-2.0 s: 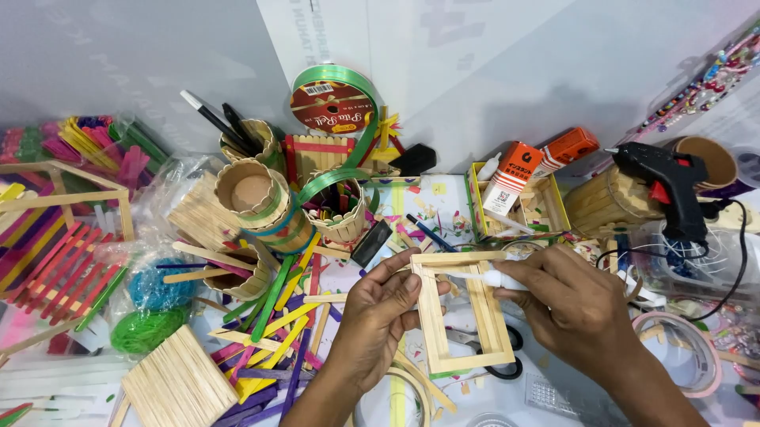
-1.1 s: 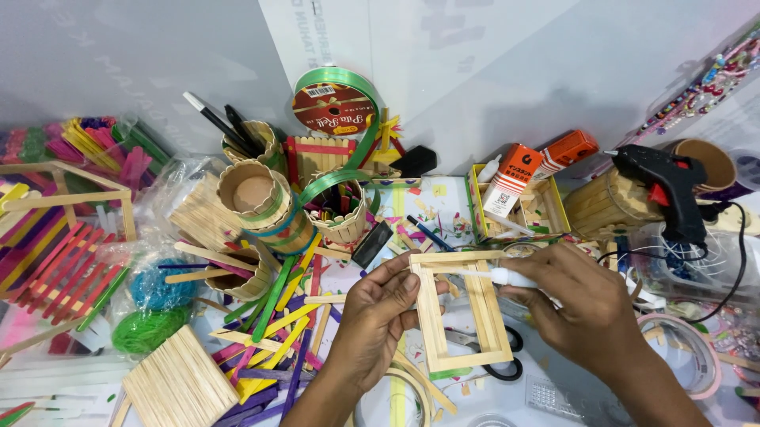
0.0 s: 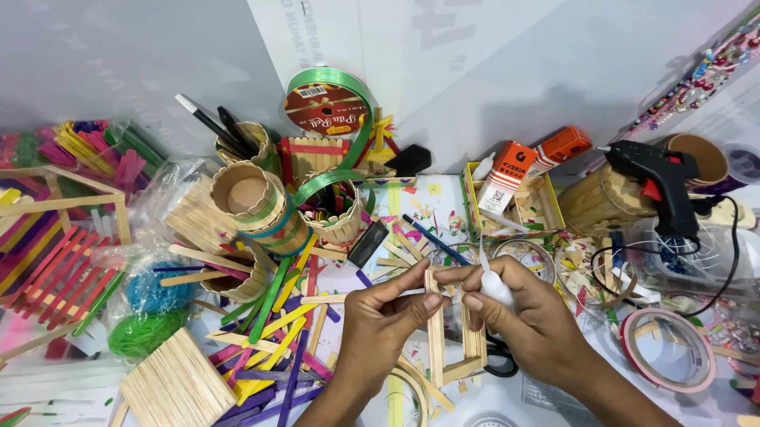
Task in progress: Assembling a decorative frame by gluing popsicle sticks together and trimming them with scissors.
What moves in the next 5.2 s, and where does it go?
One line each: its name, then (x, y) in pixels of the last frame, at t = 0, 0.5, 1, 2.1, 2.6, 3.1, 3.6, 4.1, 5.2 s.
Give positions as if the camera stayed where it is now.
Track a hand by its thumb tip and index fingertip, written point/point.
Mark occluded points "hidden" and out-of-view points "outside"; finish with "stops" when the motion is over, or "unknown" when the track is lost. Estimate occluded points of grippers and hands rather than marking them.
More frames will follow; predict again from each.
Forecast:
rectangular popsicle-stick frame with magenta stripes: (456, 324) (456, 325) (454, 323) (437, 263) (428, 256) (434, 257) stops
small white glue bottle: (495, 287) (495, 288) (496, 284) (572, 247) (535, 272) (519, 282) (517, 283) (517, 283) (528, 272)
left hand: (441, 301)/(427, 259) (440, 302)/(427, 260) (438, 299)/(424, 258) (424, 297)/(400, 242) (413, 291)/(411, 252) (417, 291)/(418, 256) stops
right hand: (472, 295)/(468, 294) (471, 297)/(465, 294) (471, 295)/(468, 292) (546, 255)/(535, 242) (529, 285)/(523, 250) (517, 293)/(505, 263) (513, 294)/(503, 267) (515, 292)/(505, 267) (524, 286)/(518, 253)

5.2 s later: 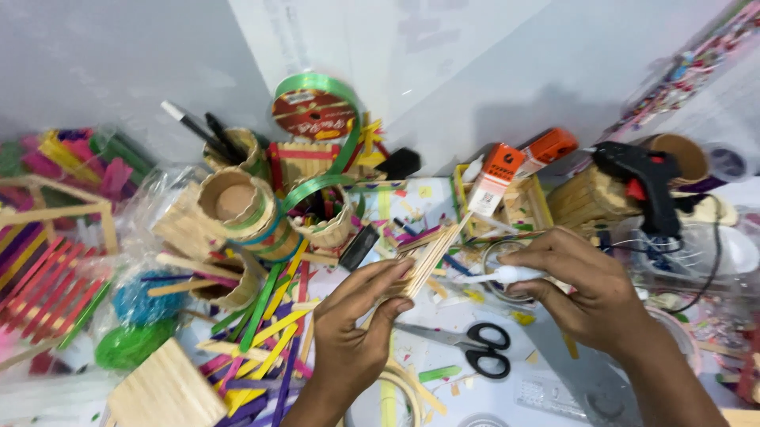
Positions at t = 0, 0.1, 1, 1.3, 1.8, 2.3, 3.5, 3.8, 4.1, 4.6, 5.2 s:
rectangular popsicle-stick frame with magenta stripes: (425, 261) (424, 260) (426, 262) (426, 262) (424, 263) (405, 256) (437, 254) (436, 247) (404, 259) (360, 239) (364, 238)
small white glue bottle: (514, 274) (529, 262) (551, 247) (551, 247) (553, 243) (573, 226) (532, 265) (534, 266) (506, 282) (523, 264) (522, 260)
left hand: (406, 295)/(408, 263) (403, 296)/(404, 261) (407, 299)/(406, 266) (409, 298)/(409, 269) (408, 298)/(409, 269) (393, 299)/(418, 287) (431, 327)/(452, 304) (415, 296)/(407, 292) (406, 287)/(407, 275) (358, 269)/(354, 239) (359, 268)/(351, 232)
right hand: (511, 288)/(504, 255) (522, 275)/(520, 247) (539, 260)/(541, 235) (540, 259)/(543, 236) (542, 254)/(546, 235) (567, 238)/(560, 217) (495, 261)/(502, 256) (498, 261)/(507, 256) (466, 283)/(478, 270) (520, 282)/(500, 247) (523, 274)/(520, 243)

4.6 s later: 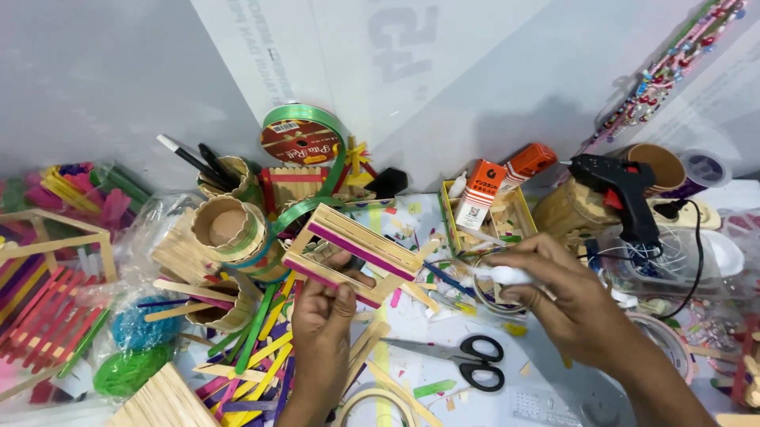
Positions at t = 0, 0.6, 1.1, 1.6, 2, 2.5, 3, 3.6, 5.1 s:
rectangular popsicle-stick frame with magenta stripes: (353, 256) (356, 255) (356, 255) (357, 255) (357, 255) (354, 253) (357, 254) (384, 270) (399, 278)
small white glue bottle: (512, 275) (509, 271) (509, 272) (510, 272) (510, 272) (521, 266) (528, 243) (522, 224) (517, 229)
left hand: (351, 285)/(347, 256) (351, 285)/(344, 250) (352, 285)/(345, 249) (353, 284)/(346, 250) (353, 284)/(346, 249) (349, 284)/(340, 249) (350, 283)/(348, 249) (374, 301)/(379, 274) (396, 308)/(393, 277)
right hand: (510, 293)/(489, 259) (510, 285)/(506, 255) (510, 286)/(505, 257) (510, 287)/(505, 258) (511, 287)/(506, 258) (520, 282)/(514, 255) (525, 252)/(525, 232) (508, 231)/(517, 221) (453, 309)/(464, 288)

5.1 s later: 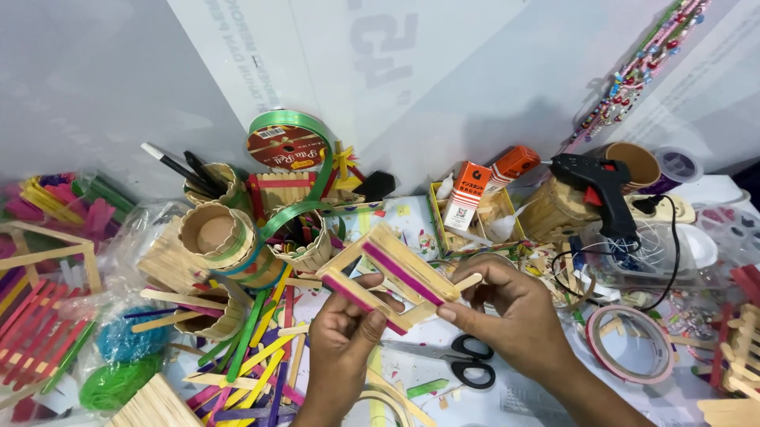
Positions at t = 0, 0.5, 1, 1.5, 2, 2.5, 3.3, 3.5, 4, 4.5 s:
rectangular popsicle-stick frame with magenta stripes: (388, 279) (431, 324) (420, 328) (419, 334) (412, 302) (409, 284) (288, 245) (275, 247) (293, 260) (315, 264)
black-handled scissors: (450, 356) (450, 356) (450, 356) (450, 356) (450, 356) (450, 356) (446, 357) (460, 337) (402, 329) (400, 330)
left hand: (385, 309)/(383, 278) (405, 332)/(421, 323) (363, 295)/(366, 268) (385, 301)/(392, 291) (362, 298)/(384, 277) (406, 316)/(406, 318) (328, 286)/(332, 281) (322, 285)/(323, 277) (341, 293)/(335, 277) (361, 302)/(352, 288)
right hand: (441, 308)/(452, 287) (455, 308)/(436, 325) (442, 313)/(467, 337) (438, 313)/(448, 335) (454, 292)/(434, 273) (463, 278)/(447, 256) (471, 369)/(449, 363) (476, 343)/(452, 330) (406, 359)/(399, 322) (402, 361)/(398, 318)

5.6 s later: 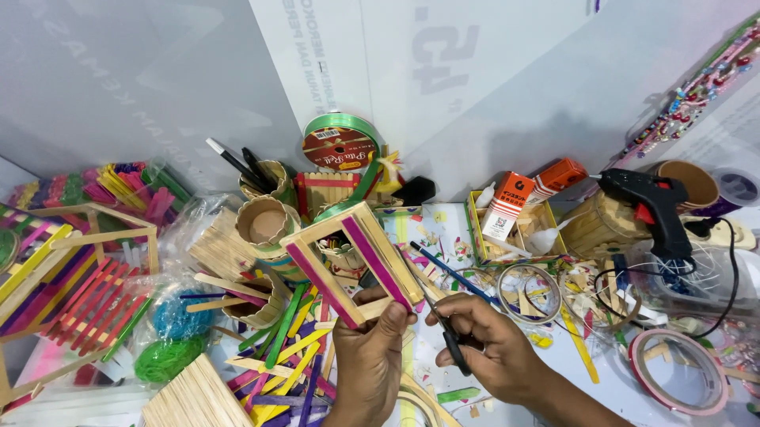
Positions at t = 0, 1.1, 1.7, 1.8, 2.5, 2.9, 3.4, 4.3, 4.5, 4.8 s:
rectangular popsicle-stick frame with magenta stripes: (353, 264) (474, 335) (463, 297) (463, 297) (456, 302) stops
black-handled scissors: (442, 321) (493, 354) (493, 354) (493, 354) (493, 354) (493, 354) (493, 354) (508, 367) (519, 384) (529, 324)
plain wooden popsicle stick: hidden hidden hidden hidden hidden (396, 338) (411, 311) (387, 301) (381, 288) (390, 294)
left hand: (399, 305)/(387, 287) (397, 326)/(433, 300) (351, 333)/(356, 325) (352, 334)/(354, 327) (355, 362)/(349, 363) (399, 336)/(396, 333) (417, 317)/(409, 291) (392, 298)/(387, 261) (377, 297)/(388, 263) (385, 307)/(401, 264)
right hand: (444, 354)/(438, 314) (512, 310)/(496, 301) (493, 304)/(489, 292) (494, 303)/(490, 290) (484, 319)/(485, 283) (495, 328)/(494, 316) (495, 330)/(492, 330) (527, 386)/(532, 376) (553, 395)/(551, 384) (527, 351)/(505, 317)

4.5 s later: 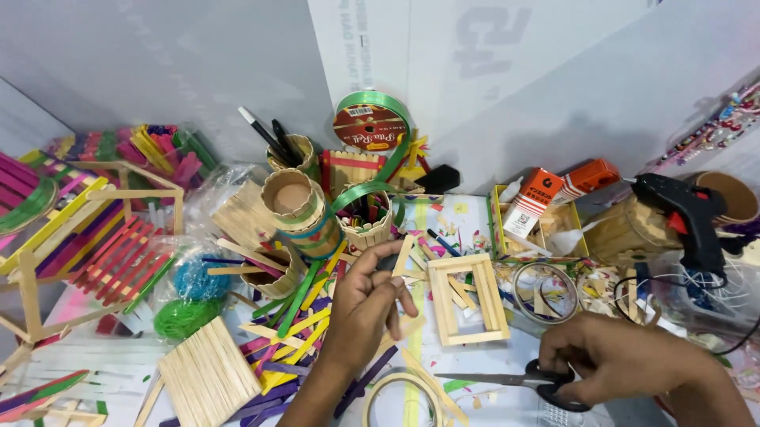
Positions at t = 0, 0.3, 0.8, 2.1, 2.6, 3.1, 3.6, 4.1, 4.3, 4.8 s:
black-handled scissors: (526, 381) (544, 322) (555, 268) (485, 309) (483, 307) (481, 305) (503, 311) (497, 310) (513, 340) (506, 368)
plain wooden popsicle stick: (398, 270) (407, 277) (412, 283) (439, 292) (439, 291) (440, 292) (445, 295) (419, 278) (402, 268) (426, 299)
left hand: (394, 278)/(407, 246) (402, 289)/(420, 249) (407, 295)/(424, 257) (438, 302)/(453, 284) (436, 301)/(454, 294) (434, 301)/(451, 287) (438, 305)/(453, 280) (412, 281)/(428, 265) (399, 274)/(407, 261) (424, 286)/(429, 280)
right hand: (559, 395)/(559, 384) (539, 347)/(519, 313) (568, 307)/(539, 295) (496, 354)/(493, 333) (492, 353)/(491, 332) (489, 350)/(494, 333) (501, 345)/(496, 323) (520, 339)/(515, 347) (541, 369)/(529, 354) (516, 366)/(526, 367)

